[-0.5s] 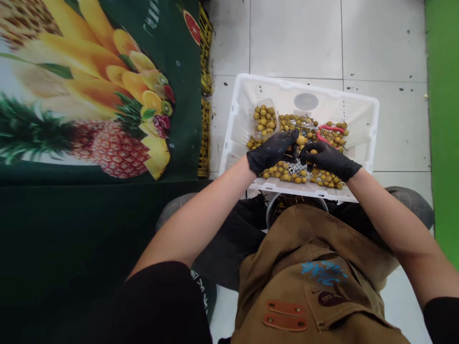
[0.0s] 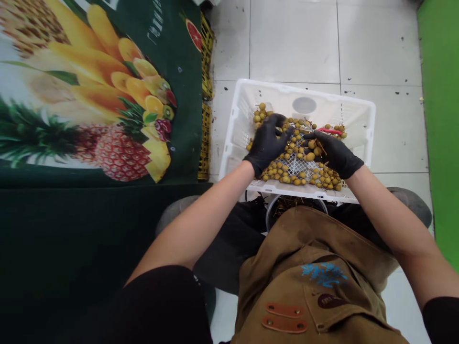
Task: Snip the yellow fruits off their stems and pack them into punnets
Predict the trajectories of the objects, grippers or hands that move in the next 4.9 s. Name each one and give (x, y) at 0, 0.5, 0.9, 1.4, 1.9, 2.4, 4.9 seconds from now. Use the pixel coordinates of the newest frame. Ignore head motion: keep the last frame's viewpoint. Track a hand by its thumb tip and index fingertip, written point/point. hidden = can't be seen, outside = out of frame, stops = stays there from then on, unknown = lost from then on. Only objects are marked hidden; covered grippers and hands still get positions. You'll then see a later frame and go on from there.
clear plastic punnet of yellow fruits: (263, 115) (263, 115) (263, 115) (263, 115) (263, 115) (263, 115) (291, 133)
sprig of yellow fruits on a stem: (313, 149) (305, 148) (307, 150) (305, 156) (307, 150) (309, 150) hidden
left hand: (292, 127)/(284, 121) (305, 151)/(308, 142) (302, 148)/(303, 148) (295, 131)/(291, 141) (310, 144)/(298, 151) (307, 156)/(303, 162) (301, 214)/(305, 211)

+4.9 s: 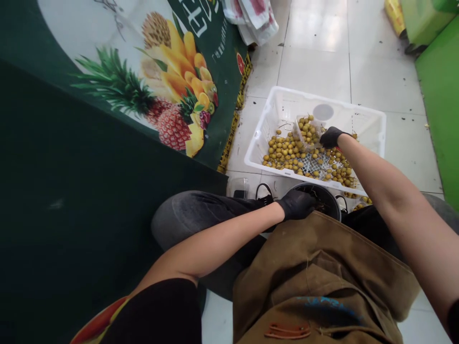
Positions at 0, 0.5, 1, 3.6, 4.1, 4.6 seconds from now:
clear plastic punnet of yellow fruits: (309, 133) (313, 135) (319, 141) hidden (308, 157) (305, 156)
left hand: (314, 208)/(317, 207) (311, 204)/(312, 202) (310, 173)/(309, 176) unknown
right hand: (312, 140)/(320, 141) (318, 142)/(329, 137) (328, 142)/(338, 139) (331, 158)/(337, 158) (327, 170)/(334, 174) (333, 166)/(335, 172)

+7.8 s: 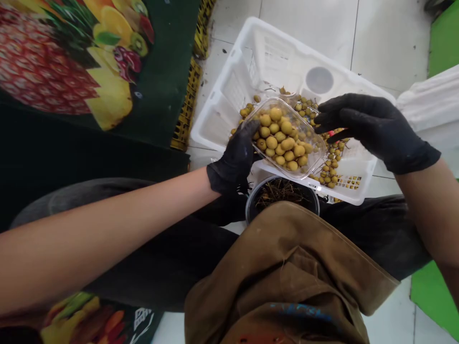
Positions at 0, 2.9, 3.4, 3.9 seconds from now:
left hand: (259, 121)/(271, 121) (265, 116)/(272, 110) (262, 118)/(270, 110) unknown
right hand: (332, 111)/(321, 112) (286, 165)/(280, 167) (291, 142)/(285, 137) (292, 187)/(283, 190)

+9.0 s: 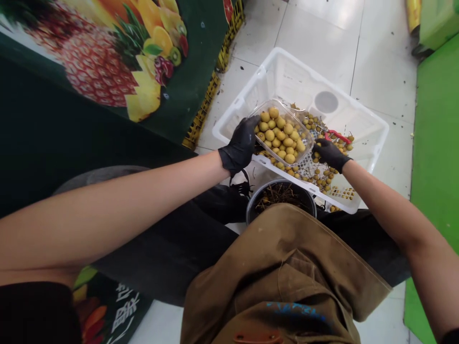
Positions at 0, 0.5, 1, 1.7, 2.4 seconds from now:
handful of yellow fruits: hidden (334, 124) (319, 119) hidden hidden
right hand: (303, 144)/(310, 148) (321, 109)/(324, 115) (309, 104)/(303, 109) (327, 153)/(324, 150) unknown

